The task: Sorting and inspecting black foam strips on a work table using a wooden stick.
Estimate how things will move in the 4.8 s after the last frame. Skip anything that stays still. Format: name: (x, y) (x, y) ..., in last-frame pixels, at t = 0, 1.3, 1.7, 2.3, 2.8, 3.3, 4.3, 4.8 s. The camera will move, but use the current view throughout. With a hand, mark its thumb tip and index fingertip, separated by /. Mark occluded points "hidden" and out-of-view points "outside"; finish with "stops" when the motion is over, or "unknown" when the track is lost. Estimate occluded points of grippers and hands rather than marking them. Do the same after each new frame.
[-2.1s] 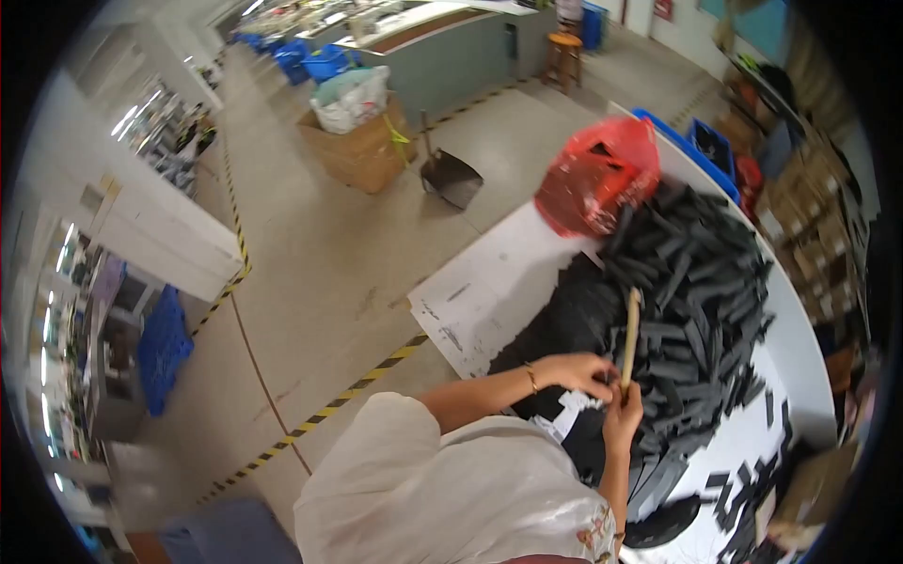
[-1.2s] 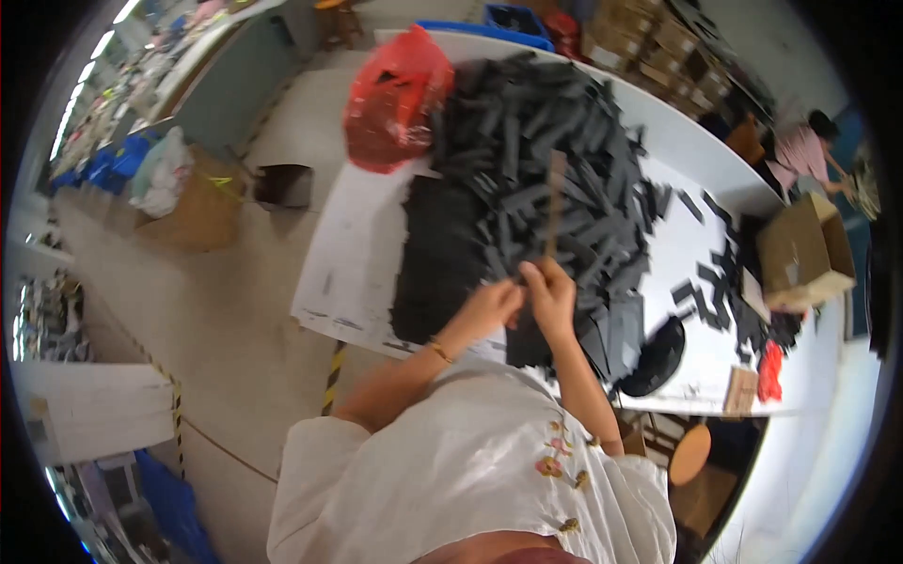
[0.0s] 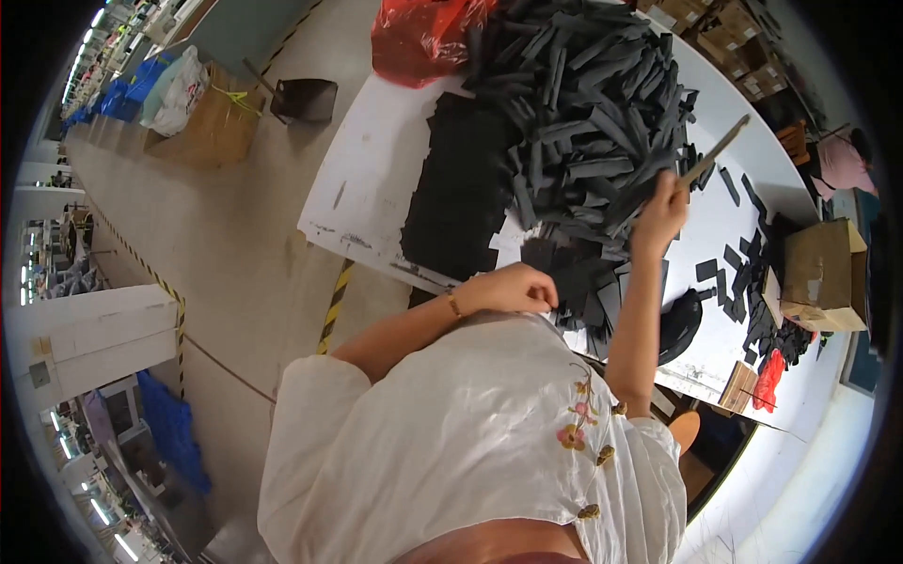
wooden stick: (713, 154) (493, 226) (490, 238) (574, 155) (670, 155) (623, 136) (661, 143) (659, 173)
black foam strip: hidden (475, 208) (467, 210) (519, 212) (604, 197) hidden hidden hidden
black foam strip: hidden hidden hidden hidden hidden (552, 221) (576, 213) hidden
left hand: (549, 308)/(552, 305) (465, 190)/(463, 171) (451, 175)/(465, 187) (474, 160)/(489, 175) (550, 259)/(540, 280) (559, 194)/(559, 195) (547, 242)/(541, 254) (461, 221)/(456, 215)
right hand: (665, 174)/(655, 181) (516, 246)/(509, 253) (512, 262)/(507, 259) (538, 210)/(536, 209) (633, 160)/(618, 170) (577, 193)/(577, 198) (616, 185)/(614, 189) (648, 218)/(653, 212)

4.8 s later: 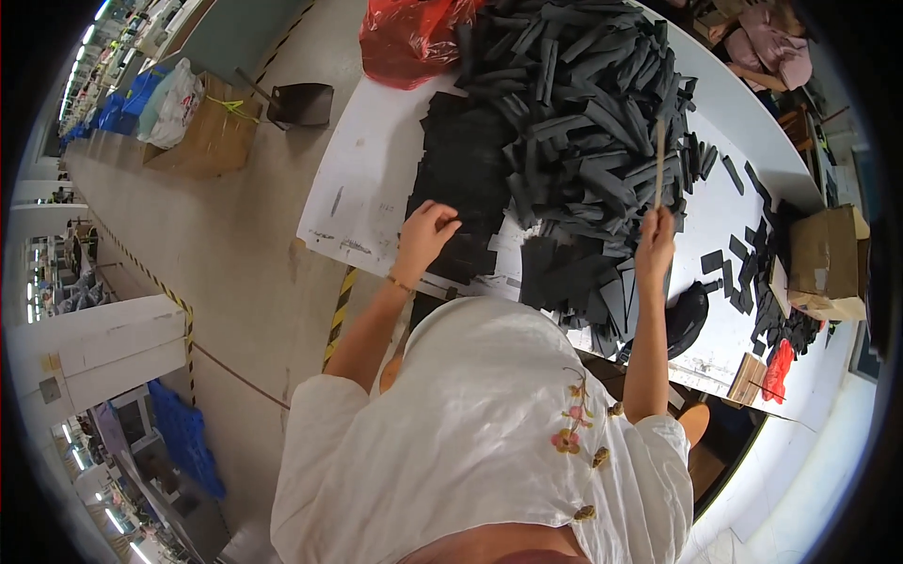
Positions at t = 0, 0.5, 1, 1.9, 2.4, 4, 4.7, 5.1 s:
wooden stick: (659, 166) (542, 232) (540, 228) (530, 224) (531, 233) (541, 231) (521, 252) (502, 206)
black foam strip: hidden hidden (471, 202) (471, 202) (475, 207) (483, 210) (497, 240) (490, 192)
left hand: (458, 224)/(453, 217) (469, 208)/(466, 203) (468, 213)/(461, 195) (466, 217)/(476, 192) (471, 219)/(484, 193) (480, 221)/(493, 207) (499, 253)/(517, 231) (489, 180)/(489, 148)
right hand: (649, 213)/(654, 206) (569, 266)/(572, 253) (570, 263)/(573, 250) (576, 254)/(575, 240) (578, 260)/(575, 245) (587, 258)/(586, 245) (533, 267)/(534, 254) (519, 244)/(516, 237)

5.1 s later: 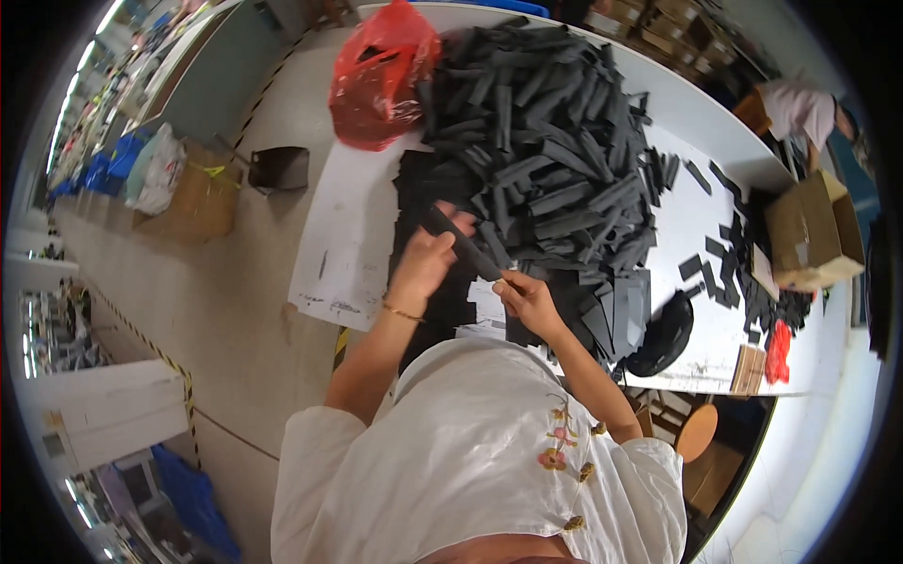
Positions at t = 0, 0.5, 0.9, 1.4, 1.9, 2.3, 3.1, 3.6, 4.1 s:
wooden stick: (476, 255) (481, 276) (504, 340) (506, 212) (578, 162) (669, 141) (500, 244) (507, 214) (489, 264)
black foam strip: (463, 244) (456, 242) (447, 250) (489, 247) (529, 245) hidden hidden hidden hidden
black foam strip: hidden hidden hidden hidden hidden hidden (443, 320) (475, 285) (405, 223)
left hand: (458, 235)/(455, 203) (453, 211)/(458, 216) (404, 179)/(414, 179) (502, 223)/(507, 222) (514, 264)/(505, 283) (408, 275)/(411, 277) (424, 328)/(416, 323) (462, 280)/(463, 286) (412, 209)/(424, 206)
right hand: (496, 288)/(493, 282) (499, 310)/(504, 314) (537, 377)/(546, 374) (516, 263)/(520, 261) (577, 224)/(580, 229) (657, 178)/(651, 176) (513, 294)/(511, 301) (493, 274)/(496, 268) (529, 305)/(520, 299)

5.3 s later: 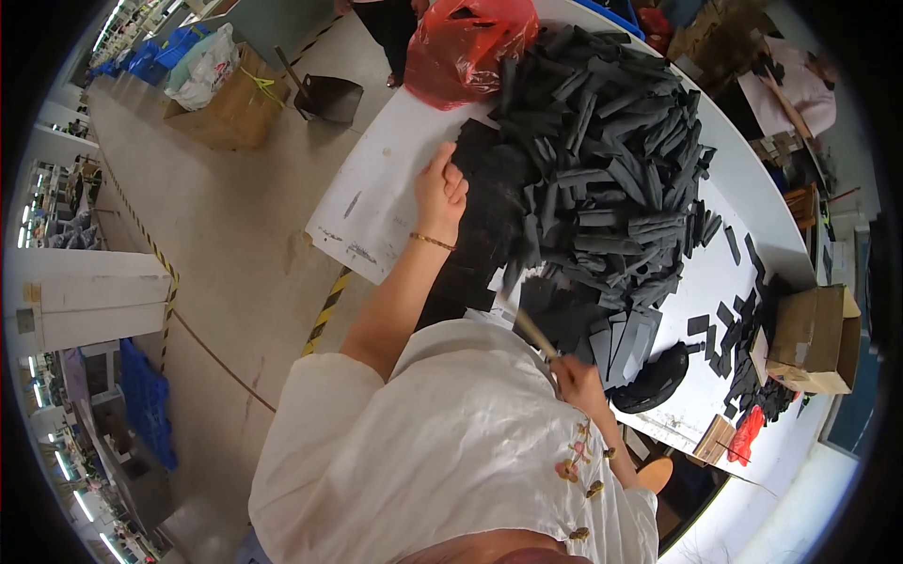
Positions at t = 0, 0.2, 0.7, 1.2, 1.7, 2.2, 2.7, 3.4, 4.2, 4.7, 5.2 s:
wooden stick: (532, 329) (560, 272) (516, 335) (471, 204) (506, 150) (491, 149) (555, 133) (585, 116) (675, 196) (581, 200) (566, 211)
black foam strip: (515, 265) (532, 240) (526, 234) (518, 227) (509, 219) (484, 191) (520, 198) (542, 215) hidden hidden hidden
left hand: (454, 151)/(459, 161) (474, 173)/(491, 183) (508, 152)/(515, 159) (474, 188)/(475, 203) (495, 226)/(508, 215) (470, 213)/(483, 222) (502, 231)/(505, 240) (526, 264)/(525, 273) (416, 313)/(419, 306) (430, 304)/(439, 292) (418, 294)/(428, 281)
right hand: (550, 363)/(555, 369) (562, 317)/(566, 333) (550, 371)/(555, 373) (495, 254)/(499, 254) (504, 208)/(505, 202) (497, 206)/(499, 207) (540, 188)/(534, 183) (556, 173)/(561, 172) (651, 233)/(657, 228) (587, 247)/(586, 241) (575, 255)/(575, 249)

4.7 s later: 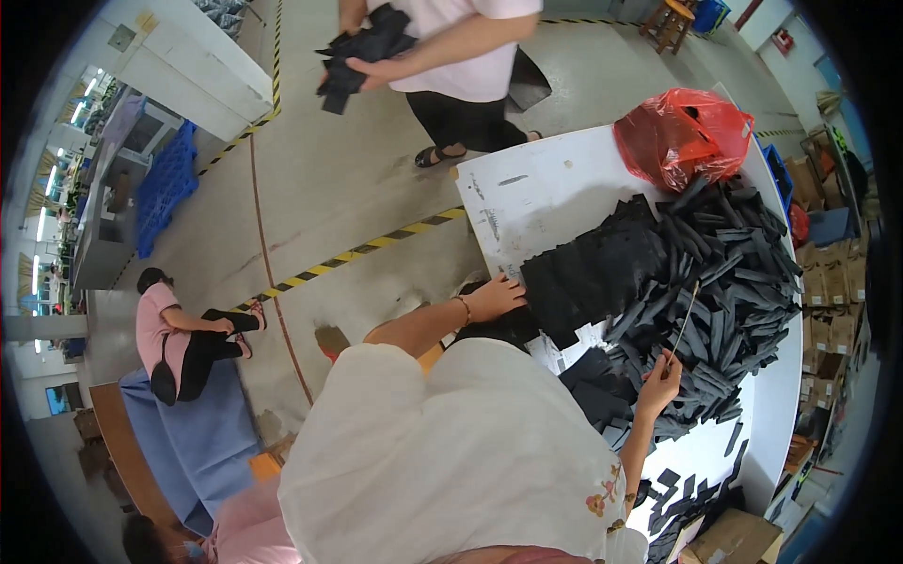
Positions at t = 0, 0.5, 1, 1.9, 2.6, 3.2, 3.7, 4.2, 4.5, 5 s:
wooden stick: (684, 321) (670, 321) (567, 314) (611, 277) (628, 277) (634, 233) (627, 229) (635, 240) (635, 239) (652, 242)
left hand: (507, 307)/(521, 303) (519, 294)/(539, 291) (504, 260)/(475, 243) (545, 292)/(538, 268) (536, 309)/(536, 293) (541, 296)/(542, 273) (540, 288)/(541, 263) (541, 287)/(543, 264) (543, 290)/(545, 264) (518, 262)/(524, 231)
right hand: (663, 358)/(664, 353) (653, 357)/(655, 353) (554, 354)/(568, 351) (608, 319)/(614, 309) (640, 331)/(638, 328) (643, 289)/(642, 286) (634, 277)/(631, 273) (638, 286)/(636, 281) (640, 284)/(637, 278) (639, 278)/(641, 266)

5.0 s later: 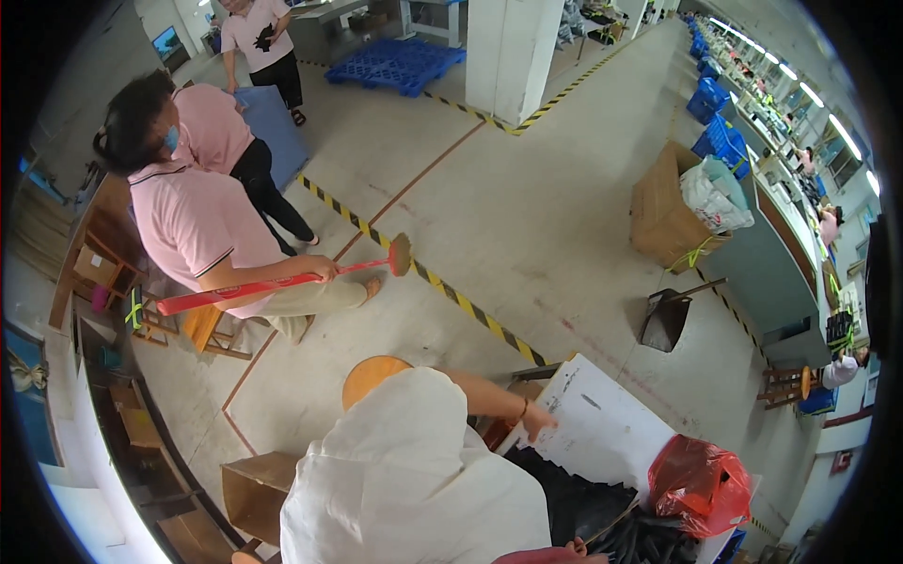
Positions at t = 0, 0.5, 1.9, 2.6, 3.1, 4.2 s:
wooden stick: (610, 526) (609, 531) (600, 519) (590, 524) hidden outside
left hand: (529, 442)/(555, 430) (465, 95)/(442, 89) (454, 183)/(438, 168) (469, 205)/(463, 191) (491, 281)/(498, 261) (563, 547)/(574, 550)
right hand: (577, 536)/(586, 530) (569, 536)/(578, 531) (563, 537)/(567, 533) (550, 543)/(554, 540) (546, 546)/(550, 542) outside/(577, 557)

